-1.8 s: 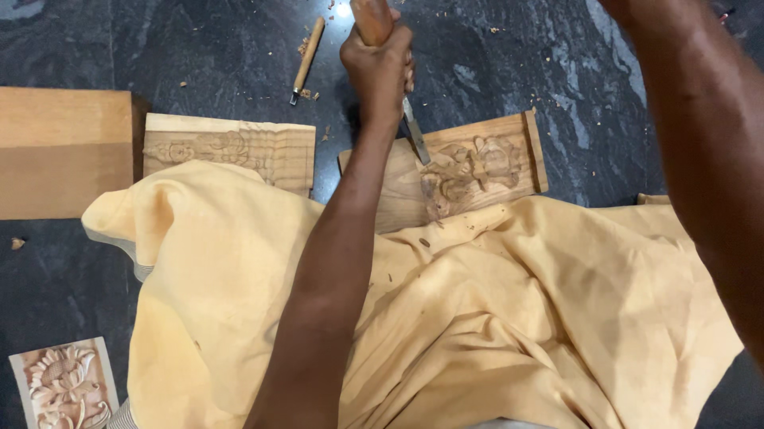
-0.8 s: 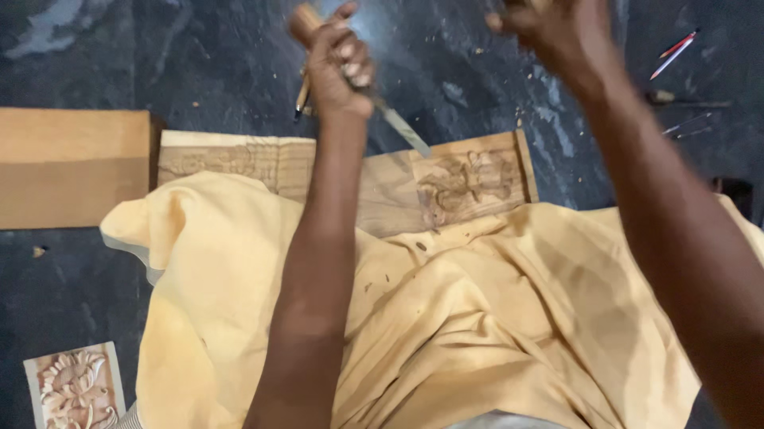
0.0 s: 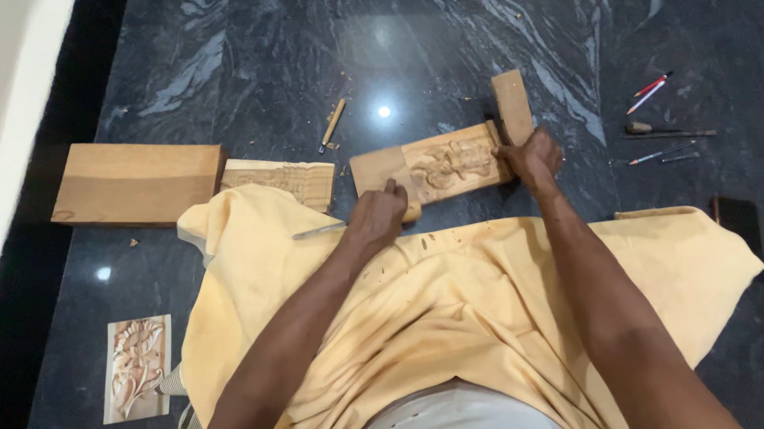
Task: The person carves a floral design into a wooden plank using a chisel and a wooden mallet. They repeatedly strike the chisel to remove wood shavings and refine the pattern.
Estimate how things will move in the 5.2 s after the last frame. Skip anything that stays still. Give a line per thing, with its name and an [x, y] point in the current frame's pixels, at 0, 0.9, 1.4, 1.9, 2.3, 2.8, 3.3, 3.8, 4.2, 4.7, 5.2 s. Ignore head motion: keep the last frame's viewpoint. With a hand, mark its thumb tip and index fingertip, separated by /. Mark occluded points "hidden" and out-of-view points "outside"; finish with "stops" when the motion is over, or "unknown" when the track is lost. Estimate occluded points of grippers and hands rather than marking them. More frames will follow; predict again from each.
wooden-handled flat chisel: [358, 224] [318, 191] [324, 129] [436, 148] [468, 162] [466, 159] [465, 160] [464, 162] [457, 165] [472, 161] [465, 159]
wooden block mallet: [516, 117] [507, 158] [521, 147] [584, 145] [588, 145] [600, 131] [589, 120] [555, 143] [578, 130] [617, 127] [551, 138]
half-carved floral wooden plank: [430, 167] [416, 186] [409, 186] stops
left hand: [392, 213]/[394, 191] [363, 209]/[348, 175] [356, 127]/[335, 87] [501, 147]/[482, 99] [505, 169]/[509, 134] [506, 156]/[501, 135] [499, 155]/[502, 129] [498, 161]/[501, 127] [489, 158]/[494, 138] [516, 156]/[519, 134] [498, 154]/[502, 124]
right hand: [490, 149]/[528, 137] [482, 181]/[504, 178] [497, 170]/[503, 172] [557, 172]/[568, 166] [561, 177]/[573, 173] [563, 175]/[589, 161] [546, 174]/[574, 132] [543, 177]/[566, 142] [545, 175]/[571, 146] [567, 167]/[595, 145] [556, 171]/[584, 142]

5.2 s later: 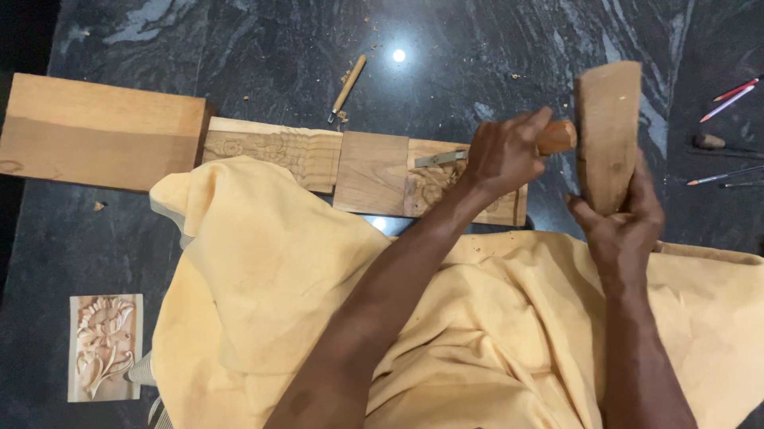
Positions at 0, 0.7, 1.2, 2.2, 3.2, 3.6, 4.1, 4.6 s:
wooden-handled flat chisel: [497, 149] [491, 153] [490, 153] [524, 152] [502, 154] [501, 151] [497, 149] [493, 145]
wooden block mallet: [609, 145] [620, 152] [652, 154] [661, 169] [692, 161] [613, 160] [663, 152] [598, 158]
left hand: [537, 148]/[550, 115] [531, 159]/[548, 117] [528, 153]/[543, 129] [559, 162]/[582, 154] [538, 158]/[563, 124] [536, 157]/[559, 128] [535, 153]/[557, 119] [531, 153]/[552, 112]
right hand: [606, 186]/[649, 157] [582, 196]/[623, 162] [586, 200]/[620, 174] [600, 195]/[630, 183] [589, 200]/[661, 166] [574, 206]/[623, 171] [595, 196]/[658, 166] [582, 190]/[630, 166]

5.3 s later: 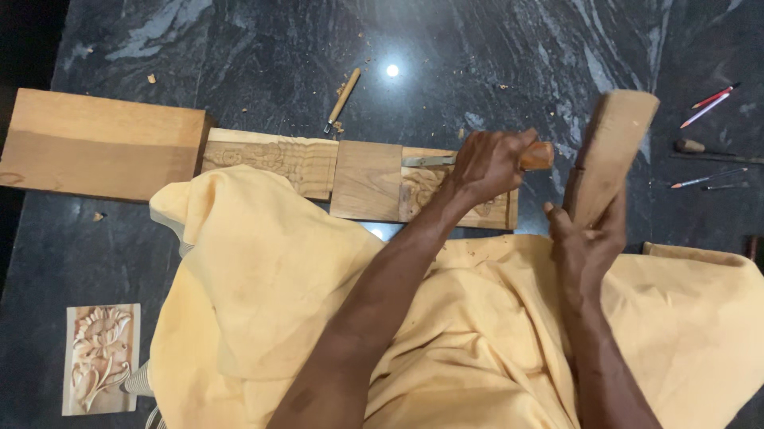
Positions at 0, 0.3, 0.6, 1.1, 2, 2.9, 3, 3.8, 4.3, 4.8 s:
wooden-handled flat chisel: [479, 158] [509, 136] [486, 157] [483, 158] [499, 168] [507, 157] [504, 155] stops
wooden block mallet: [605, 167] [628, 167] [630, 171] [619, 169] [615, 171] [614, 170] [615, 169] [644, 161] [636, 153] [600, 165]
left hand: [513, 162]/[533, 138] [555, 148]/[573, 133] [540, 172]/[542, 134] [526, 171]/[534, 142] [544, 180]/[560, 153] [558, 168]/[567, 140] [553, 167]/[563, 138] [544, 155]/[555, 131] stops
right hand: [547, 209]/[595, 171] [573, 198]/[605, 179] [578, 197]/[606, 187] [570, 199]/[597, 182] [567, 198]/[591, 186] [569, 198]/[592, 184] [570, 197]/[593, 183] [580, 196]/[625, 170] [573, 198]/[620, 165] [570, 205]/[601, 178]

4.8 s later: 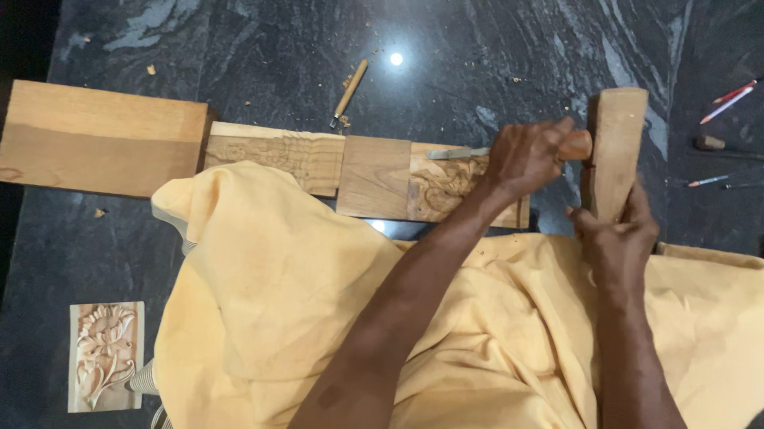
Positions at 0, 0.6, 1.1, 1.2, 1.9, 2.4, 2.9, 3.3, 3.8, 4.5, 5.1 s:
wooden-handled flat chisel: [511, 149] [525, 148] [510, 148] [509, 147] [503, 146] [498, 144] [494, 148] [510, 150] [513, 144] [505, 141] [502, 140]
wooden block mallet: [615, 162] [686, 143] [681, 156] [690, 152] [694, 143] [631, 140] [694, 140] [710, 148] [716, 147] [635, 140] [692, 141]
left hand: [550, 152]/[570, 121] [572, 148]/[585, 126] [552, 152]/[567, 127] [550, 146]/[565, 123] [541, 145]/[560, 113] [537, 142]/[556, 115] [549, 144]/[555, 141] [556, 155]/[570, 136] [554, 142]/[570, 114] [542, 138]/[562, 106] [543, 135]/[562, 106]
right hand: [582, 204]/[616, 176] [606, 189]/[664, 155] [609, 196]/[668, 164] [609, 196]/[677, 163] [600, 189]/[645, 164] [584, 192]/[633, 154] [605, 182]/[669, 155] [626, 186]/[684, 165] [621, 190]/[697, 158] [590, 187]/[641, 151] [595, 184]/[649, 154]

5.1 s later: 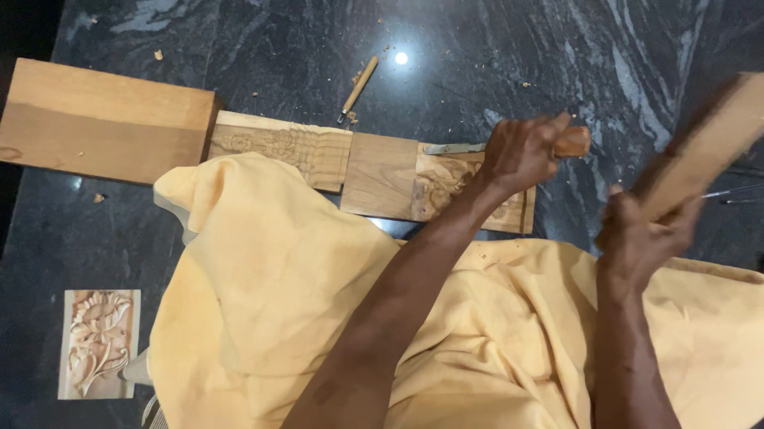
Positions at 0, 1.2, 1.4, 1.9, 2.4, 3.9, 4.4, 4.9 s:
wooden-handled flat chisel: [507, 145] [531, 145] [514, 150] [512, 144] [506, 139] [535, 148] [513, 151] [509, 150]
wooden block mallet: [698, 155] [689, 157] [693, 159] [691, 152] [664, 141] [668, 148] [677, 157] [620, 159]
left hand: [549, 142]/[569, 114] [577, 151]/[594, 137] [556, 156]/[574, 135] [550, 142]/[565, 123] [550, 146]/[564, 110] [591, 147]/[598, 141] [553, 156]/[571, 126] [548, 152]/[571, 117]
right hand: [599, 193]/[655, 166] [606, 189]/[664, 161] [608, 194]/[671, 165] [594, 197]/[647, 168] [588, 188]/[637, 154] [595, 189]/[642, 158] [601, 197]/[668, 162] [577, 202]/[636, 159]

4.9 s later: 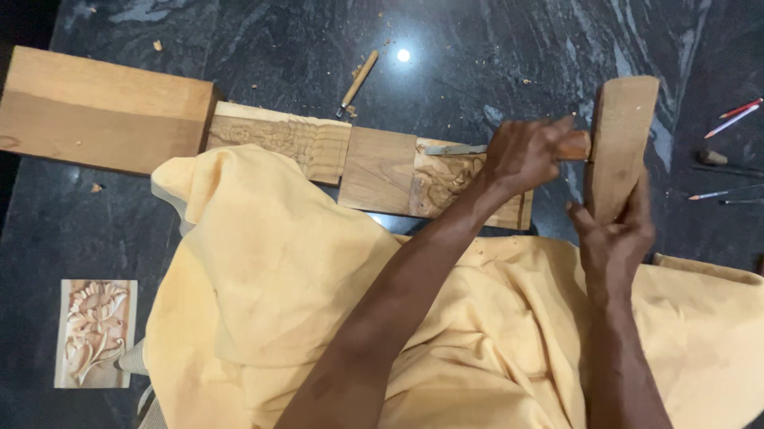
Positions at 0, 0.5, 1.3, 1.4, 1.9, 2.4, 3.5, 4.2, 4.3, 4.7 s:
wooden block mallet: [618, 157] [672, 151] [555, 197] [554, 197] [548, 199] [603, 184] [644, 157] [647, 161] [657, 164] [691, 156]
left hand: [548, 150]/[571, 115] [537, 152]/[556, 113] [550, 165]/[562, 140] [547, 164]/[558, 143] [557, 161]/[580, 126] [547, 158]/[563, 129] [536, 150]/[556, 126] [578, 148]/[583, 141] [566, 153]/[576, 148] [541, 147]/[556, 124]
right hand: [575, 200]/[635, 158] [586, 194]/[652, 163] [524, 208]/[534, 195] [523, 207]/[533, 194] [527, 215]/[529, 209] [565, 201]/[577, 201] [585, 195]/[622, 173] [586, 195]/[618, 178] [594, 194]/[633, 175] [602, 192]/[653, 168]

